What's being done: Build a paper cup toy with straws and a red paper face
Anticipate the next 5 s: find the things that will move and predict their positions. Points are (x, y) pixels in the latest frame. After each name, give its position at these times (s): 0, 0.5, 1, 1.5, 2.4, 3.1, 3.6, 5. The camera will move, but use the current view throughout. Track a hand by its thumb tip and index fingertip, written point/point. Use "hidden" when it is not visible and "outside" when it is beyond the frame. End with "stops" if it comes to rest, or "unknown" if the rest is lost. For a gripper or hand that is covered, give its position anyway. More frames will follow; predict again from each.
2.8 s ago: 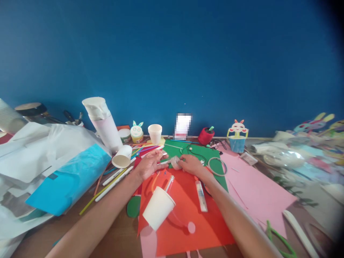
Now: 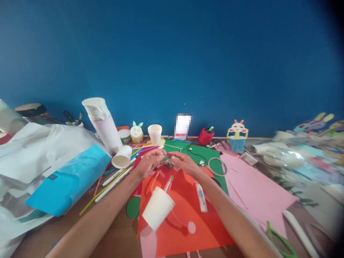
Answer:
small clear tape roll: (170, 163) (174, 164) (176, 164) (176, 164) (173, 167) (177, 163) (177, 162) hidden
right hand: (171, 157)/(166, 155) (171, 158)/(168, 157) (171, 158)/(170, 157) (172, 157)/(170, 156) (172, 168)/(168, 154) (178, 165)/(171, 153) (177, 163)/(171, 153) (171, 158)/(171, 159)

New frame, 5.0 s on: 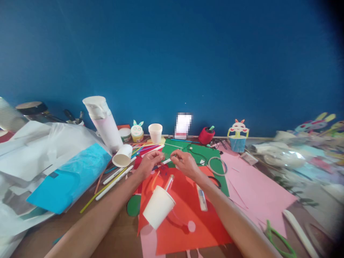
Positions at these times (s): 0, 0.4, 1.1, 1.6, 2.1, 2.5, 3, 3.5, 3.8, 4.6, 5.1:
white paper cup with straws: (159, 207) (159, 207) (159, 207) (159, 207) (150, 204) (161, 179) (166, 180) (170, 185) (170, 186) (171, 186) (167, 181)
left hand: (164, 156)/(163, 158) (164, 156)/(164, 157) (162, 156)/(163, 160) (161, 167)/(152, 176) (163, 177)/(156, 184) (159, 158)/(158, 163) (162, 157)/(161, 165) (168, 162)/(166, 171) (170, 162)/(168, 171) (171, 162)/(172, 168) (167, 158)/(165, 165)
right hand: (172, 157)/(171, 158) (174, 156)/(173, 158) (174, 157)/(174, 159) (178, 153)/(178, 156) (177, 154)/(179, 157) (181, 153)/(182, 155) (177, 156)/(177, 158) (175, 159)/(175, 161) (175, 159)/(175, 161) (174, 158)/(174, 160) (177, 155)/(177, 157)

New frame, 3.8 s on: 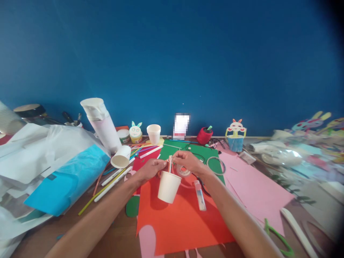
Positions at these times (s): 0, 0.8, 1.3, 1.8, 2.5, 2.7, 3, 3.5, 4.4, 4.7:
white paper cup with straws: (169, 186) (169, 186) (165, 181) (157, 167) (152, 168) (152, 169) (153, 169) (152, 170) (151, 169) (149, 168)
small clear tape roll: (183, 169) (182, 169) (185, 166) (177, 165) (172, 162) (177, 164) (180, 161) (176, 162) hidden hidden
left hand: (168, 162)/(166, 172) (169, 163)/(170, 169) (165, 159)/(164, 166) (153, 147)/(155, 149) (150, 145)/(151, 146) (150, 146)/(152, 147) (151, 147)/(153, 148) (150, 146)/(153, 146) (149, 145)/(150, 147) (147, 143)/(149, 146)
right hand: (173, 159)/(173, 162) (172, 158)/(173, 161) (175, 155)/(175, 157) (178, 154)/(176, 156) (177, 153)/(175, 154) (178, 153)/(176, 154) (180, 152)/(179, 154) (172, 159)/(168, 160) (166, 165)/(159, 161) (167, 162)/(164, 161)

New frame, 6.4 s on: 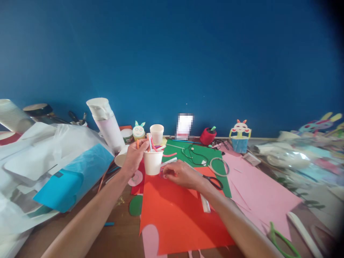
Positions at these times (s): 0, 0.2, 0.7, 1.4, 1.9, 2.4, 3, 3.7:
white paper cup with straws: (153, 162) (155, 164) (168, 178) (171, 182) stops
left hand: (150, 142)/(151, 142) (153, 145)/(155, 144) (172, 159)/(173, 161) (174, 163)/(179, 161) (174, 165)/(176, 166) (174, 163)/(174, 168) (174, 161)/(176, 168) (172, 160)/(177, 164)
right hand: (167, 175)/(164, 176) (168, 173)/(162, 172) (174, 158)/(173, 159) (171, 160)/(168, 160) (173, 160)/(171, 161) (176, 159)/(174, 159) (180, 155)/(174, 149) (175, 157)/(176, 159)

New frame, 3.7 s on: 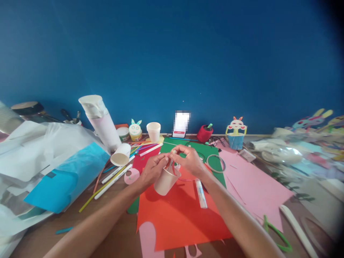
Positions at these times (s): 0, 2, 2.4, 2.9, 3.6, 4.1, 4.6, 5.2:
white paper cup with straws: (166, 181) (143, 154) (144, 155) (145, 155) (149, 160) (160, 175) (163, 180) (162, 177)
round red paper face: hidden (160, 171) (160, 171) (160, 171) (163, 171) (173, 157) (176, 154) (179, 144)
left hand: (169, 158)/(173, 162) (132, 133)/(138, 135) (133, 135)/(137, 136) (134, 136)/(139, 138) (141, 139)/(147, 141) (157, 149)/(160, 157) (165, 155)/(165, 163) (161, 152)/(163, 160)
right hand: (171, 154)/(172, 156) (175, 159)/(173, 161) (174, 161)/(174, 167) (162, 173)/(168, 170) (170, 173)/(168, 172) (176, 153)/(173, 152) (180, 150)/(175, 149) (180, 147)/(180, 146)

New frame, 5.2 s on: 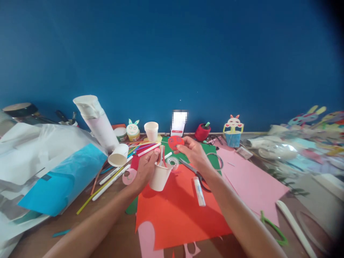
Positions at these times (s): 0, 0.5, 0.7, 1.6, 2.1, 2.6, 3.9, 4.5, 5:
white paper cup with straws: (160, 176) (160, 178) (160, 178) (162, 179) (161, 178) (163, 179) stops
round red paper face: (176, 143) (167, 149) (167, 149) (168, 150) (166, 149) (166, 148) (167, 150) (167, 150) (169, 149)
right hand: (178, 146)/(178, 146) (169, 152)/(170, 153) (169, 152)/(171, 153) (175, 147)/(174, 155) (172, 151)/(171, 153) (170, 151)/(173, 156) (171, 153)/(174, 157) (167, 153)/(166, 153) (169, 152)/(166, 149)

